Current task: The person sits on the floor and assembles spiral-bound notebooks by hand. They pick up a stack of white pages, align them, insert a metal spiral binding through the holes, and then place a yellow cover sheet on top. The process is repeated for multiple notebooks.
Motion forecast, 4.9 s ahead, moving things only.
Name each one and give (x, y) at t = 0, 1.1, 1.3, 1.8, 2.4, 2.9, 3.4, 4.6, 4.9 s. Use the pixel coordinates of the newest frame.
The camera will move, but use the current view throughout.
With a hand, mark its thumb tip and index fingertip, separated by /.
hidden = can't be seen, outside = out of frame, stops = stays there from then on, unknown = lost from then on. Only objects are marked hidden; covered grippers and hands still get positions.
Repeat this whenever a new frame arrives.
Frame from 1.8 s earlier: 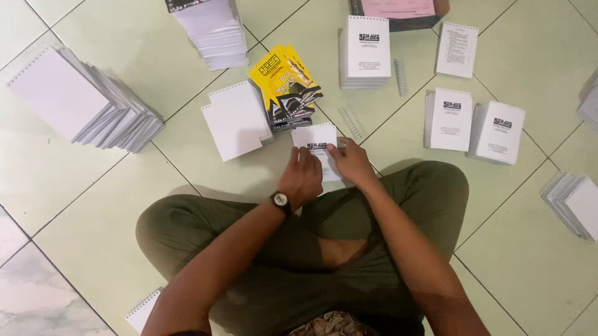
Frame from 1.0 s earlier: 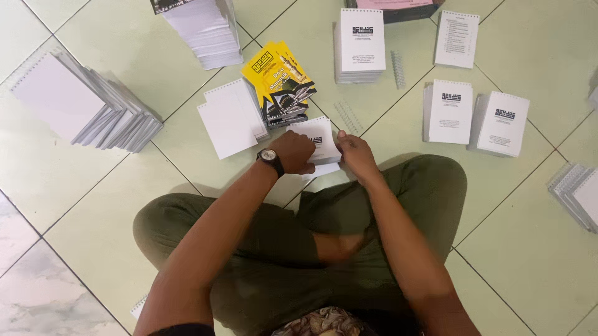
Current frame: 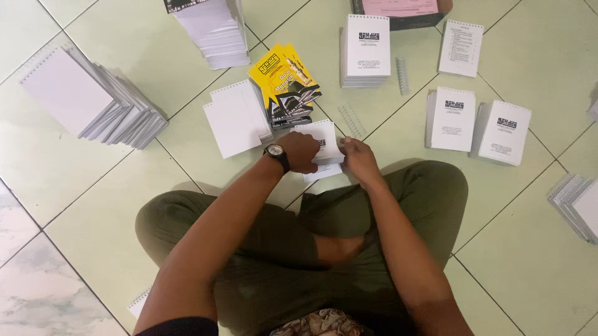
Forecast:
white printed page stack: (318, 142) (349, 146) (398, 122) (395, 130) stops
white printed page stack: (324, 172) (296, 147) (294, 148) (311, 164) (316, 149) (318, 148) stops
left hand: (314, 168)/(311, 156) (298, 176)/(286, 169) (292, 175)/(282, 168) (303, 187)/(306, 172) (323, 168)/(312, 169) (323, 162)/(313, 161) (324, 158)/(311, 162) (323, 157)/(312, 155) (322, 156)/(312, 160)
right hand: (351, 139)/(342, 142) (370, 150)/(375, 142) (409, 135)/(423, 132) (404, 147)/(422, 137) (353, 133)/(337, 147) stops

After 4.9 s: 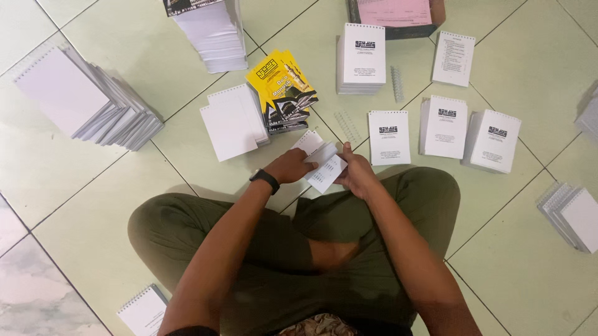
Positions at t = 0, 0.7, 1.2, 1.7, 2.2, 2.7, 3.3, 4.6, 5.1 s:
white printed page stack: (314, 150) (315, 151) (314, 150) (300, 157) (310, 174) (327, 145) (328, 150) (158, 74) (160, 78)
left hand: (317, 161)/(306, 165) (319, 158)/(305, 166) (316, 160)/(305, 170) (286, 175)/(296, 164) (298, 205)/(309, 184) (312, 150)/(311, 137) (314, 151)/(312, 139) (157, 81)/(145, 76) (158, 83)/(145, 76)
right hand: (347, 142)/(333, 156) (348, 142)/(333, 156) (343, 148)/(335, 156) (341, 165)/(344, 154) (319, 150)/(310, 156) (329, 158)/(337, 142) (337, 163)/(343, 146) (287, 98)/(306, 82) (291, 100)/(305, 92)

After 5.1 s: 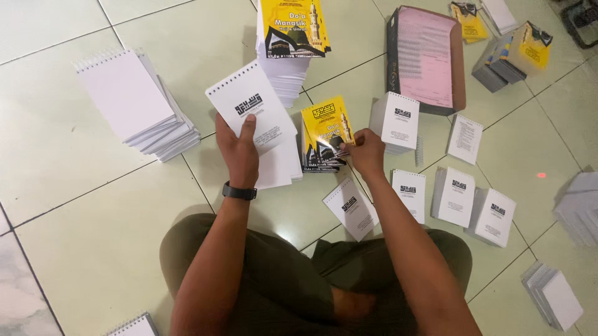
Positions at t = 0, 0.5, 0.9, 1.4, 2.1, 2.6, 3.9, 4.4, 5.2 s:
white printed page stack: (251, 107) (244, 125) (203, 117) (210, 118) (310, 175) (299, 197) (303, 197) (322, 193) (329, 182)
yellow cover sheet: (328, 129) (270, 116) (224, 106) (231, 108) (311, 168) hidden hidden hidden hidden
blank white cover sheet: (272, 166) (272, 166) (271, 156) (310, 126) (312, 183) (299, 203) (302, 202) (321, 193) (328, 182)
left hand: (250, 112)/(237, 103) (261, 122)/(252, 112) (215, 111)/(195, 101) (226, 110)/(202, 98) (303, 184)/(287, 161) (296, 190)/(290, 187) (295, 189)/(290, 188) (325, 187)/(301, 168) (327, 174)/(323, 167)
right hand: (338, 146)/(352, 142) (288, 143)/(305, 128) (270, 177)/(289, 174) (322, 160)/(322, 159) (324, 196)/(332, 180) (308, 209)/(309, 201) (315, 204)/(313, 202) (339, 206)/(337, 203) (396, 177)/(391, 172)

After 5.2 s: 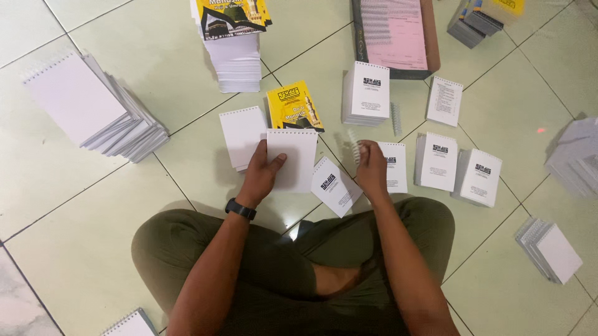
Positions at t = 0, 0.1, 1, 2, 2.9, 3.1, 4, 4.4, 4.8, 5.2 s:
white printed page stack: (291, 161) (290, 160) (283, 154) (286, 154) (300, 169) (307, 183) (313, 176) (290, 177) (289, 184) (301, 189)
blank white cover sheet: (291, 161) (290, 160) (283, 154) (286, 154) (300, 170) (307, 183) (312, 179) (291, 183) (288, 190) (301, 189)
metal spiral binding: (355, 148) (361, 141) (330, 148) (350, 160) (351, 153) (334, 160) (333, 166) (310, 186) (301, 190) (325, 175)
metal spiral binding: (350, 148) (350, 142) (325, 143) (343, 155) (334, 149) stops
left hand: (286, 153)/(283, 146) (286, 152)/(282, 146) (282, 146)/(266, 133) (280, 146)/(275, 140) (299, 161)/(286, 143) (305, 174)/(298, 147) (304, 175)/(305, 162) (281, 181)/(275, 162) (277, 189)/(275, 177) (300, 187)/(294, 180)
right hand: (366, 147)/(361, 143) (371, 143)/(366, 137) (326, 146)/(332, 140) (344, 158)/(356, 152) (354, 152)/(351, 144) (329, 161)/(329, 149) (326, 167)/(333, 148) (306, 180)/(298, 175) (306, 188)/(292, 183) (314, 174)/(314, 163)

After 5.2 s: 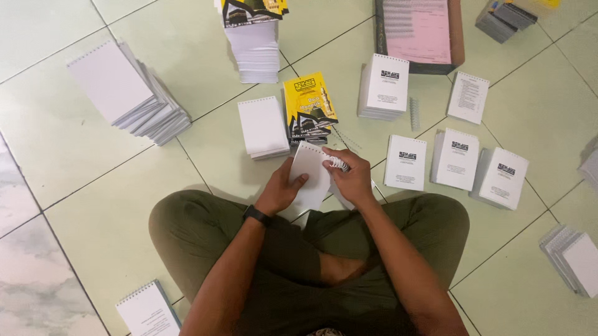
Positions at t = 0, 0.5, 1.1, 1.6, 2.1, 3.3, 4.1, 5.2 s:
white printed page stack: (310, 175) (319, 183) (325, 188) (327, 192) (325, 191) (326, 188) stops
blank white cover sheet: (310, 175) (319, 183) (325, 188) (327, 192) (325, 191) (326, 188) stops
left hand: (310, 173)/(304, 166) (317, 176)/(314, 175) (322, 183)/(316, 169) (326, 188)/(325, 179) (324, 187)/(318, 172) (321, 187)/(317, 169) (319, 183)/(317, 175) (321, 178)/(321, 175)
right hand: (324, 161)/(324, 150) (335, 158)/(335, 142) (333, 170)/(337, 159) (332, 169)/(335, 163) (333, 167)/(334, 163) (334, 167)/(333, 160) (330, 163)/(335, 156) (337, 162)/(344, 161)

